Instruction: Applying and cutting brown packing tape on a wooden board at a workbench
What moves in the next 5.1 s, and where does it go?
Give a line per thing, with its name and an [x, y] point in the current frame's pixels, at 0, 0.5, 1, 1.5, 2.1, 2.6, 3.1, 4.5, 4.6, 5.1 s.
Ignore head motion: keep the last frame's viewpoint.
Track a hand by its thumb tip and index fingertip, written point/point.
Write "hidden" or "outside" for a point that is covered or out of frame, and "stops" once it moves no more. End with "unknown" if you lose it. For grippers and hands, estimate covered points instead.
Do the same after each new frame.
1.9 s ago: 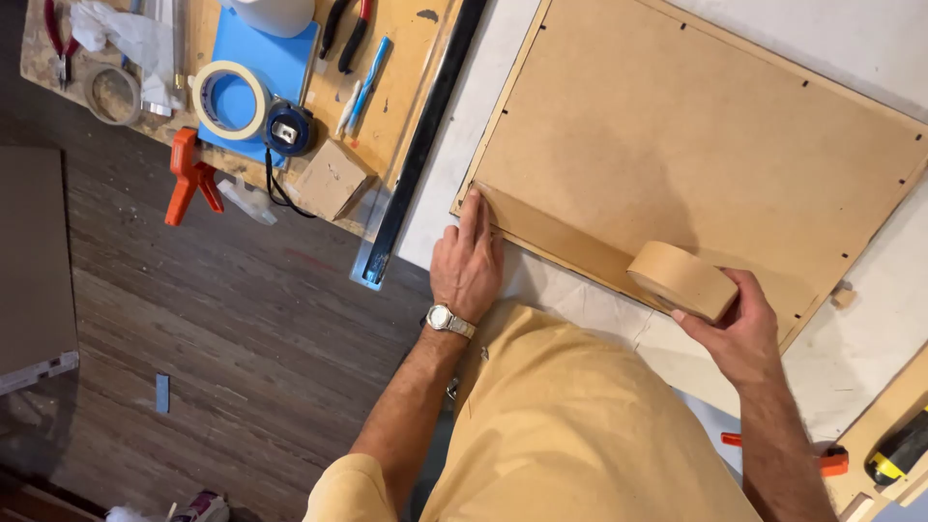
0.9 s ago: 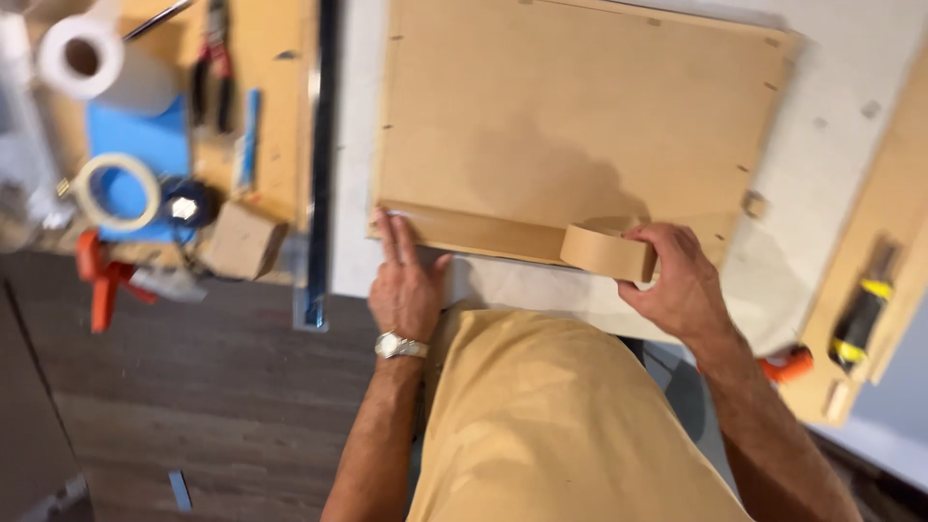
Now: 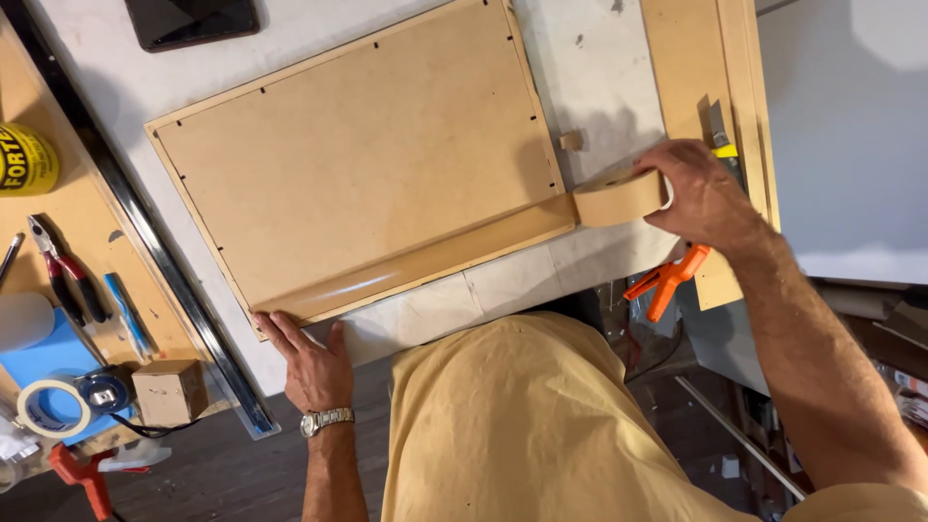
brown packing tape roll: [619, 197] [633, 182] stops
black and yellow utility knife: [725, 154] [725, 154] [725, 154] [725, 154] [716, 162] [626, 322] [585, 250] [566, 227] stops
left hand: [342, 322]/[275, 313] [339, 327]/[275, 313] [304, 343]/[282, 314] [553, 217]/[573, 211] [543, 204]/[568, 201] [542, 218]/[568, 212] [540, 210]/[568, 205] [540, 189]/[572, 196] [540, 190]/[573, 198] [546, 195]/[569, 196]
right hand: [654, 212]/[637, 169] [689, 214]/[698, 145] [493, 293]/[504, 241] [497, 297]/[504, 242] [711, 179]/[744, 146] [620, 321]/[616, 319] [586, 268]/[596, 232] [574, 259]/[580, 216] stops

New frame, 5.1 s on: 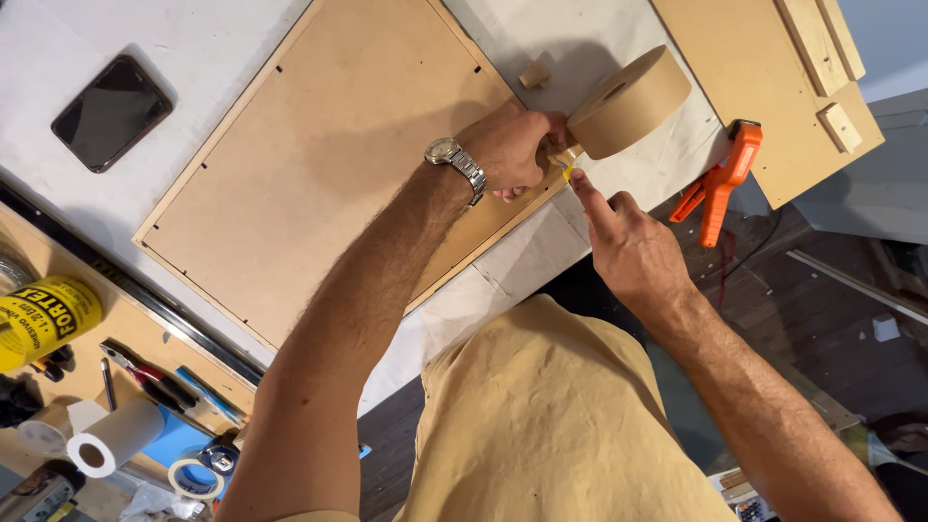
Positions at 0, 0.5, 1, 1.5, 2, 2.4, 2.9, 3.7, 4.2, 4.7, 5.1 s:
brown packing tape roll: [629, 101] [629, 101] [629, 101] [629, 101] [606, 124] [621, 118] [511, 227] [371, 328] [368, 328] [366, 338] [359, 341]
black and yellow utility knife: [573, 178] [576, 185] [592, 209] [687, 56] [735, 67] stops
cut strip of brown tape: hidden hidden [495, 219] [370, 307] [289, 237] [299, 98] [316, 56] outside stops
left hand: [527, 166]/[557, 155] [527, 162]/[558, 156] [528, 155]/[555, 154] [544, 167]/[527, 170] [473, 222]/[473, 214] [547, 150]/[510, 60] [416, 306]/[390, 277] [303, 367]/[282, 379] [298, 364]/[283, 373] [310, 355]/[298, 363] [311, 357]/[296, 363]
right hand: [590, 224]/[579, 173] [600, 232]/[584, 181] [611, 251]/[598, 226] [691, 119]/[708, 10] [650, 134]/[624, 77] [645, 138]/[654, 76] [510, 263]/[510, 201] [375, 362]/[354, 322] [371, 362]/[354, 321] [369, 367]/[350, 328] [375, 348]/[338, 337]

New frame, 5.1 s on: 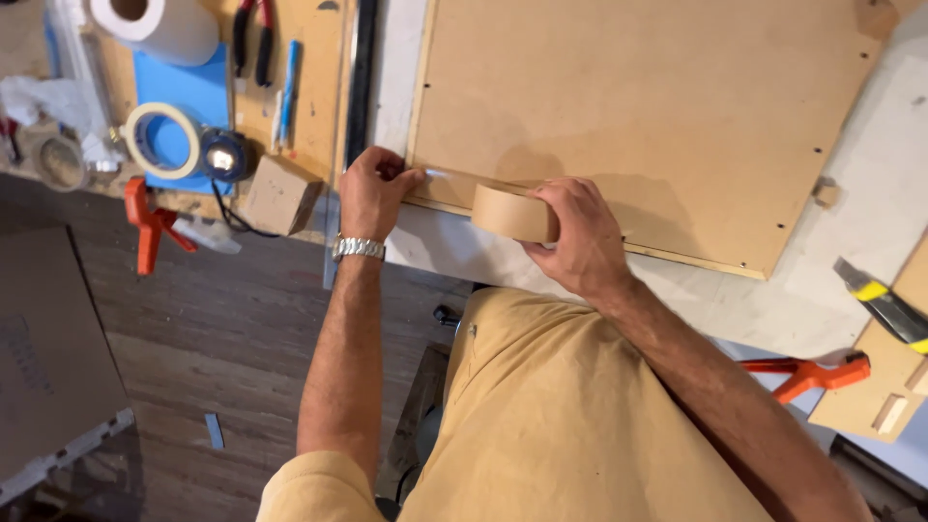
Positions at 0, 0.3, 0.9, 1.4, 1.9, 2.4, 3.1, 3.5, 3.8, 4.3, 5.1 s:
brown packing tape roll: [513, 213] [663, 244] [857, 288] [856, 291] [872, 280] stops
black and yellow utility knife: [890, 310] [890, 310] [890, 310] [890, 310] [890, 310] [890, 310] [890, 310] [851, 295] outside [748, 316] [719, 276]
left hand: [425, 176]/[401, 165] [421, 177]/[398, 164] [418, 181]/[400, 175] [420, 184]/[401, 177] [422, 185]/[396, 174] [477, 109]/[480, 89] [752, 250]/[764, 252] [760, 249]/[767, 259] [746, 241]/[755, 250] [774, 259]/[793, 255] [780, 265]/[791, 255]
right hand: [524, 232]/[534, 194] [665, 271]/[694, 226] [863, 330]/[895, 280] [864, 335]/[896, 283] [695, 322]/[737, 280] [647, 300]/[694, 260] [768, 335]/[813, 308] [881, 307]/[908, 288] outside [779, 344]/[831, 319] [769, 316]/[796, 285]

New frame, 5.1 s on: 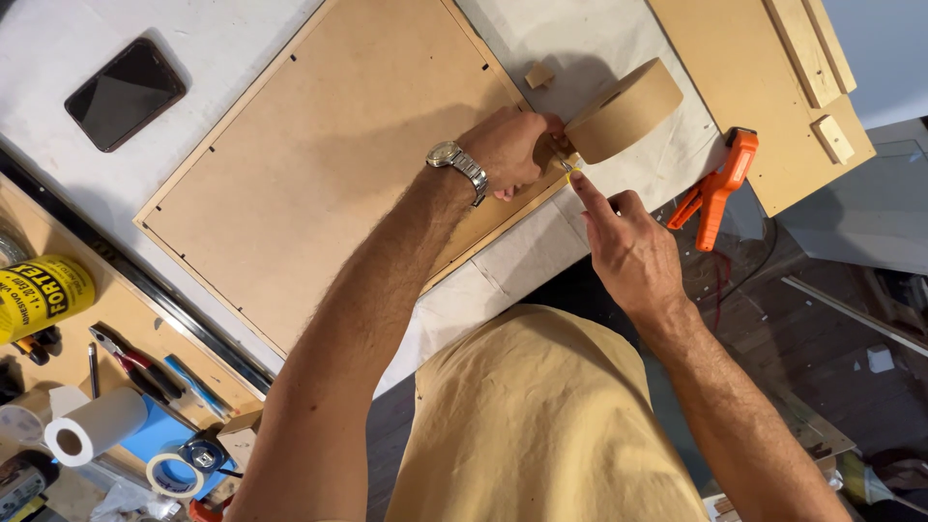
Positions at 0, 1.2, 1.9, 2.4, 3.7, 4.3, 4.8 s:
brown packing tape roll: [624, 112] [624, 112] [624, 112] [600, 128] hidden hidden [586, 105]
black and yellow utility knife: [577, 180] [578, 184] [689, 223] [733, 104] stops
cut strip of brown tape: hidden [487, 222] [473, 224] [385, 296] [257, 125] stops
left hand: [537, 187]/[548, 161] [545, 170]/[568, 145] [541, 149]/[563, 145] [536, 168]/[524, 161] [540, 209]/[532, 148] [510, 152]/[518, 143] [462, 231]/[455, 230]
right hand: [590, 215]/[577, 177] [593, 219]/[581, 183] [682, 246]/[715, 198] [630, 164]/[621, 65] unknown

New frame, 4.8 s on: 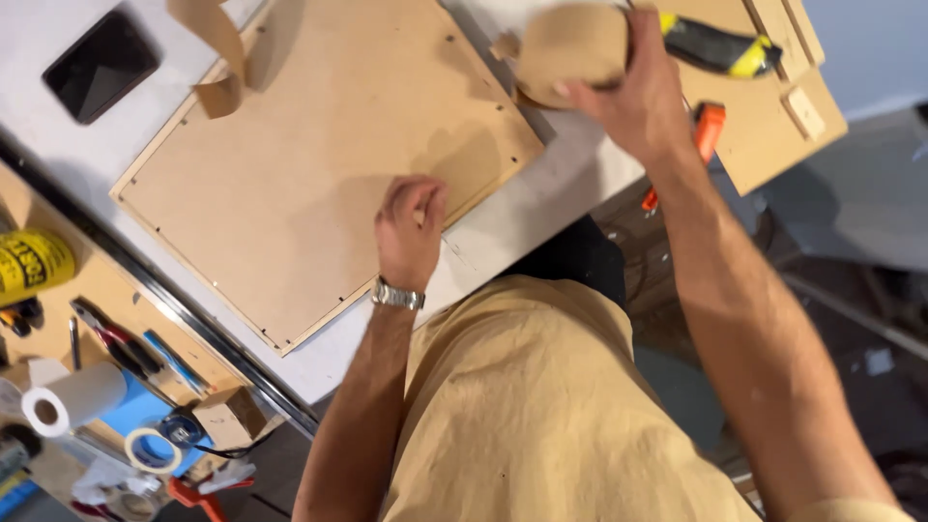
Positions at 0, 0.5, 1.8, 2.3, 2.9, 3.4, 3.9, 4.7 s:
brown packing tape roll: [571, 52] [450, 214] [274, 290] [269, 301] [534, 70] [552, 58] [554, 57] [554, 13]
left hand: [444, 188]/[437, 186] [406, 274]/[373, 225] [254, 323]/[247, 314] [266, 320]/[252, 309] [259, 329]/[251, 313] [259, 328]/[251, 315] [262, 329]/[253, 317] [252, 322]/[244, 315]
right hand: [561, 86]/[615, 11] [460, 244]/[463, 189] [301, 307]/[285, 263] [305, 306]/[274, 274] [571, 91]/[553, 13] [596, 77]/[568, 7] [601, 82]/[570, 12] [449, 248]/[441, 182]

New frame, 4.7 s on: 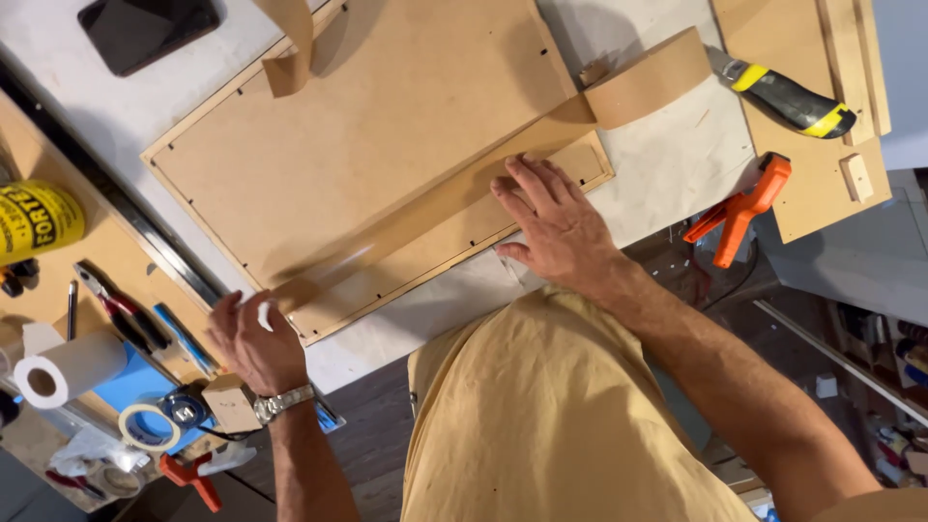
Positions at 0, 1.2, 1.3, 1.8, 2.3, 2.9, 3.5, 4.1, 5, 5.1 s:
black and yellow utility knife: [786, 97] [786, 67] [842, 85] [753, 133] [698, 109] stops
left hand: [271, 302]/[264, 295] [547, 124]/[586, 101] [556, 123]/[574, 101] [555, 122]/[549, 109] [537, 125]/[578, 98] [534, 139]/[576, 102] [543, 125]/[578, 85] [576, 126]/[568, 84] [534, 123]/[569, 82] [569, 133]/[571, 76]
right hand: [493, 254]/[494, 187] [771, 102]/[800, 58] [820, 112]/[838, 75] [721, 159]/[738, 155] [591, 128]/[601, 89] [609, 101]/[612, 100] [581, 105]/[577, 93] [569, 100]/[578, 94] [596, 125]/[597, 126] [590, 109]/[592, 112]

